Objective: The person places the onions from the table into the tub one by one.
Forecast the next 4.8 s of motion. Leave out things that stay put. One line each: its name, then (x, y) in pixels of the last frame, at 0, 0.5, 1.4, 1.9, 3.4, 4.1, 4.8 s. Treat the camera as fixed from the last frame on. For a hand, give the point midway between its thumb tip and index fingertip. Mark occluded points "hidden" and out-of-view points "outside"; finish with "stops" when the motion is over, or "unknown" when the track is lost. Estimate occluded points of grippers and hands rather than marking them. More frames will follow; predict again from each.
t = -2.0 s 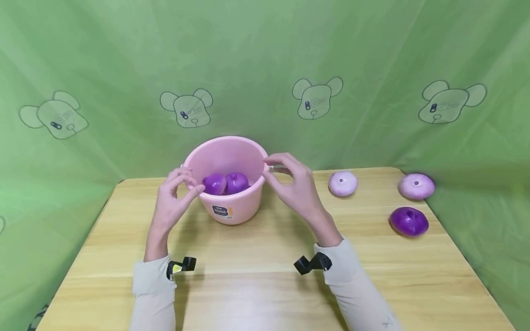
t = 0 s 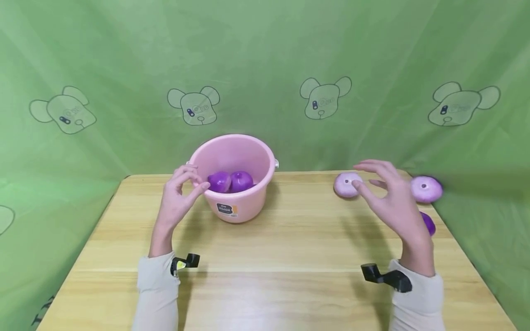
right hand: (366, 175) (389, 177) (421, 193) (425, 204) (420, 216) (418, 216) (425, 209)

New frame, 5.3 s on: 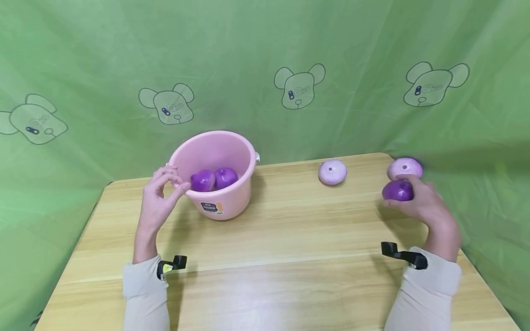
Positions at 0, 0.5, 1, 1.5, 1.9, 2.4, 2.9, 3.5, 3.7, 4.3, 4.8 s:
dark purple onion with a pale underside: (398, 192) (400, 187) (393, 183) (381, 178) (370, 176) (364, 173) (349, 171) (335, 170) (332, 167) (307, 164) (293, 160)
right hand: (404, 187) (405, 182) (395, 178) (383, 173) (373, 173) (367, 171) (352, 169) (339, 168) (336, 166) (313, 163) (298, 159)

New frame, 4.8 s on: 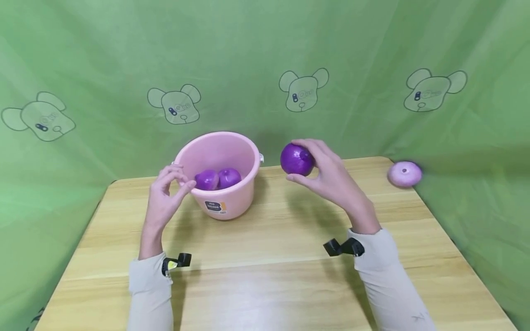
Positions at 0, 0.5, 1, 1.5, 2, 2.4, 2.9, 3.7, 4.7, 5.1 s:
dark purple onion with a pale underside: (297, 160) (285, 154) (267, 154) (254, 153) (246, 155) (237, 154) (233, 157) (230, 163) (234, 167) (234, 167)
right hand: (302, 160) (291, 154) (274, 154) (263, 155) (256, 157) (248, 155) (244, 158) (240, 165) (263, 158) (281, 155)

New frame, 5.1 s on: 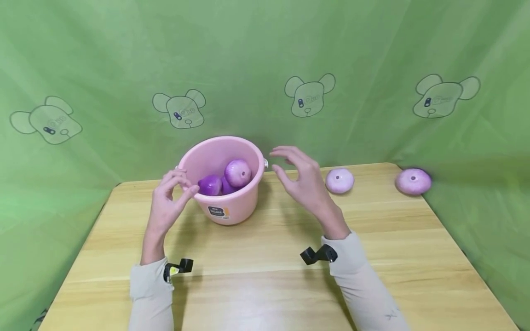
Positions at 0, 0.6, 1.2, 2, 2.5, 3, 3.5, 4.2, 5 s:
right hand: (285, 161) (307, 158) (317, 160) (337, 163) (337, 168) (341, 172) (342, 176) (343, 180) (345, 181)

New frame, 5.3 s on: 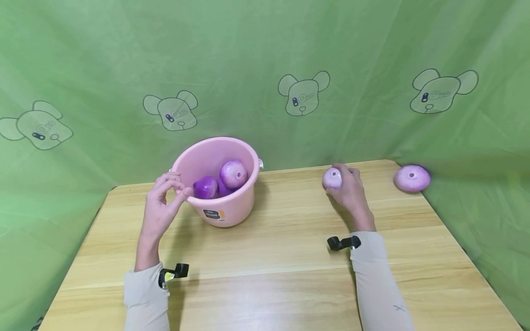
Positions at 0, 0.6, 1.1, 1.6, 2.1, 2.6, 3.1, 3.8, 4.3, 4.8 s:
pale lilac and purple onion: (334, 178) (335, 174) (335, 172) (334, 170) (334, 167) (332, 164) (318, 161) (289, 159) (269, 157) (250, 160)
right hand: (343, 179) (344, 173) (345, 171) (344, 170) (343, 167) (341, 164) (328, 163) (298, 161) (279, 159) (259, 161)

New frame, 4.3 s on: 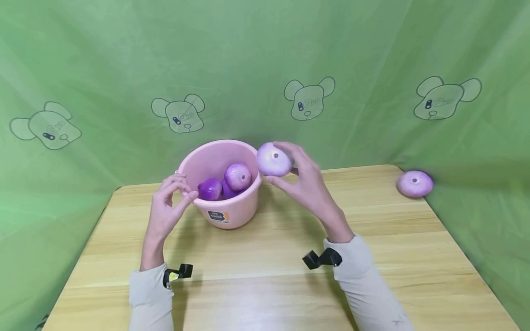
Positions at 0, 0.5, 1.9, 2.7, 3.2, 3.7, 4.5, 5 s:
pale lilac and purple onion: (274, 160) (256, 163) (213, 191) stops
right hand: (284, 162) (265, 164) (265, 171) (327, 160) (356, 154) (379, 152) (403, 156) (407, 162)

